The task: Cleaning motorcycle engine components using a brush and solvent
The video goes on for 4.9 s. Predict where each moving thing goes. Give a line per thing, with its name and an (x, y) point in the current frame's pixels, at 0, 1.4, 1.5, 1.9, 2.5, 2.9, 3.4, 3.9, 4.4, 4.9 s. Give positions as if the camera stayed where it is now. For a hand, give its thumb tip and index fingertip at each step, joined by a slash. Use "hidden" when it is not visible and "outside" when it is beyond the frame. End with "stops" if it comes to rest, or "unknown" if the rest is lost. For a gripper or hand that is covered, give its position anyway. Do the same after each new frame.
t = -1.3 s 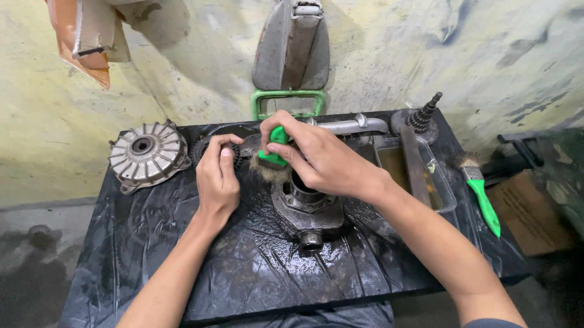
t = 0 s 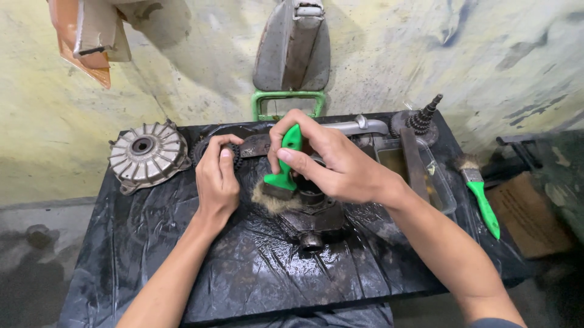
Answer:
green-handled paintbrush: (282, 177) (316, 197) (312, 202) (331, 205) (337, 188) (328, 195) (336, 193) (294, 202) (324, 196) (339, 192)
right hand: (285, 148)/(278, 146) (302, 210)/(292, 201) (300, 219)/(293, 215) (326, 213)/(322, 213) (325, 203)/(323, 202) (319, 192)/(314, 190) (314, 185)/(317, 185) (296, 198)/(286, 198) (314, 186)/(310, 183) (321, 191)/(321, 190)

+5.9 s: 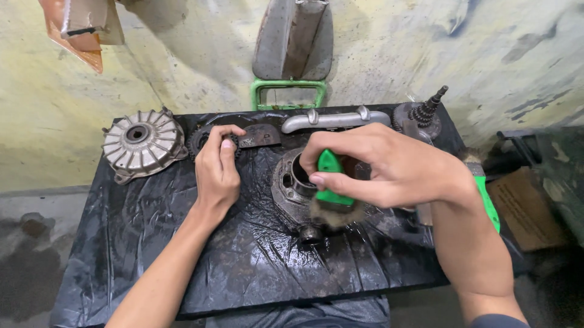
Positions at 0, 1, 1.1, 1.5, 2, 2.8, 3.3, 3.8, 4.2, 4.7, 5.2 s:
green-handled paintbrush: (333, 190) (319, 187) (325, 185) (320, 194) (309, 189) (337, 169) (332, 185) (335, 179) (332, 181) stops
right hand: (315, 180)/(312, 173) (302, 197)/(307, 192) (308, 194)/(308, 188) (304, 194)/(302, 186) (299, 185)/(288, 176) (318, 175)/(323, 172) (314, 179)/(312, 172) (318, 168)/(317, 164) (321, 169)/(317, 169) (323, 171)/(318, 172) (321, 173)/(318, 173)

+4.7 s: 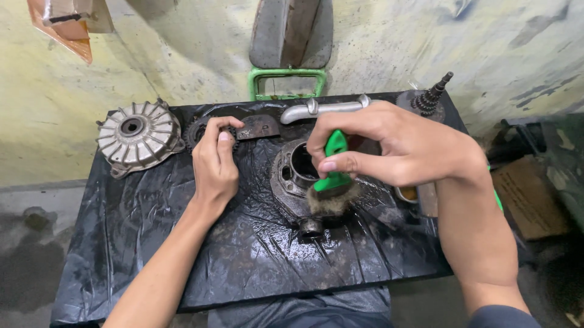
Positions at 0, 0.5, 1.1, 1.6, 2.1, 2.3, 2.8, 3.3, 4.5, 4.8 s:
green-handled paintbrush: (333, 176) (329, 177) (344, 173) (343, 176) (348, 172) (342, 179) (346, 172) (343, 173) (341, 168) (352, 169)
left hand: (223, 133)/(239, 127) (224, 133)/(239, 127) (224, 133)/(240, 128) (223, 133)/(239, 128) (224, 133)/(239, 127) (224, 134)/(240, 127) (224, 133)/(240, 128) (224, 134)/(240, 128) (240, 138)/(256, 136) (237, 136)/(253, 135)
right hand: (323, 164)/(318, 165) (321, 166)/(318, 166) (328, 163)/(323, 160) (328, 168)/(320, 161) (333, 162)/(327, 157) (338, 169)/(330, 169) (339, 158)/(331, 156) (334, 154)/(328, 155) (341, 150)/(333, 150) (357, 140)/(354, 146)

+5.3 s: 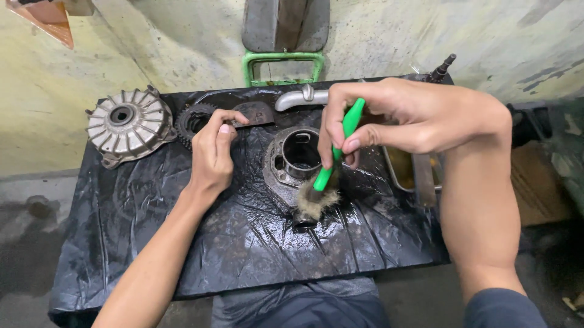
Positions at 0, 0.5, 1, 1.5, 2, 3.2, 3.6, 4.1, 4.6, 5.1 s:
green-handled paintbrush: (329, 168) (343, 164) (362, 163) (352, 149) (336, 162) (336, 133) (340, 135) (345, 126) (339, 135) (354, 136)
left hand: (225, 125)/(244, 123) (224, 127)/(245, 124) (225, 128)/(247, 125) (227, 127)/(247, 125) (229, 127)/(249, 126) (238, 127)/(255, 127) (235, 127)/(251, 127) (230, 125)/(247, 133) (241, 131)/(258, 136) (235, 129)/(252, 134)
right hand: (345, 137)/(343, 144) (348, 137)/(350, 145) (354, 140)/(352, 148) (350, 131)/(341, 127) (336, 144)/(326, 140) (336, 129)/(323, 131) (339, 134)/(325, 132) (347, 128)/(335, 131) (335, 131)/(327, 128) (347, 132)/(349, 130)

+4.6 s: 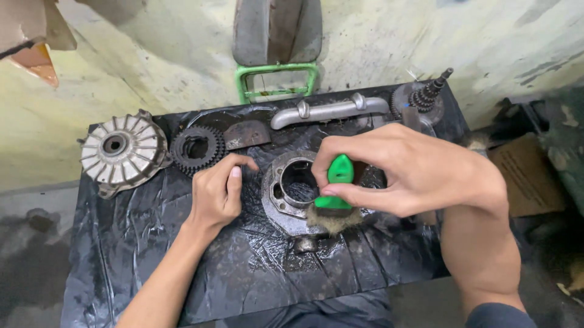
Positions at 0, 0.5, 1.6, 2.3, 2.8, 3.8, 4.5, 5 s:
green-handled paintbrush: (335, 195) (350, 192) (356, 170) (359, 181) (356, 232) (362, 263) (370, 266) (353, 268)
left hand: (236, 169)/(254, 167) (230, 166)/(248, 165) (235, 171)/(254, 170) (237, 171)/(255, 171) (226, 174)/(247, 171) (224, 170)/(245, 168) stops
right hand: (330, 194)/(323, 184) (343, 190)/(345, 183) (343, 151)/(347, 144) (355, 169)/(363, 160) (358, 239)/(357, 220) (387, 258)/(400, 262) (394, 264)/(408, 259) (385, 280)/(395, 268)

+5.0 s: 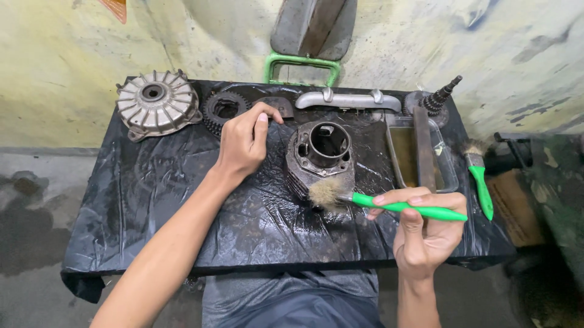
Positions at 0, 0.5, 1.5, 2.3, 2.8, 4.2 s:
green-handled paintbrush: (379, 203) (316, 218) (387, 210) (386, 209) (381, 211) (423, 181)
left hand: (263, 115)/(279, 122) (262, 114)/(277, 121) (262, 113)/(278, 120) (263, 115)/(278, 121) (307, 153)/(317, 133) (353, 155)/(338, 153)
right hand: (409, 210)/(417, 204) (329, 229)/(335, 227) (408, 204)/(415, 203) (402, 202)/(410, 201) (393, 209)/(402, 209) (447, 186)/(462, 184)

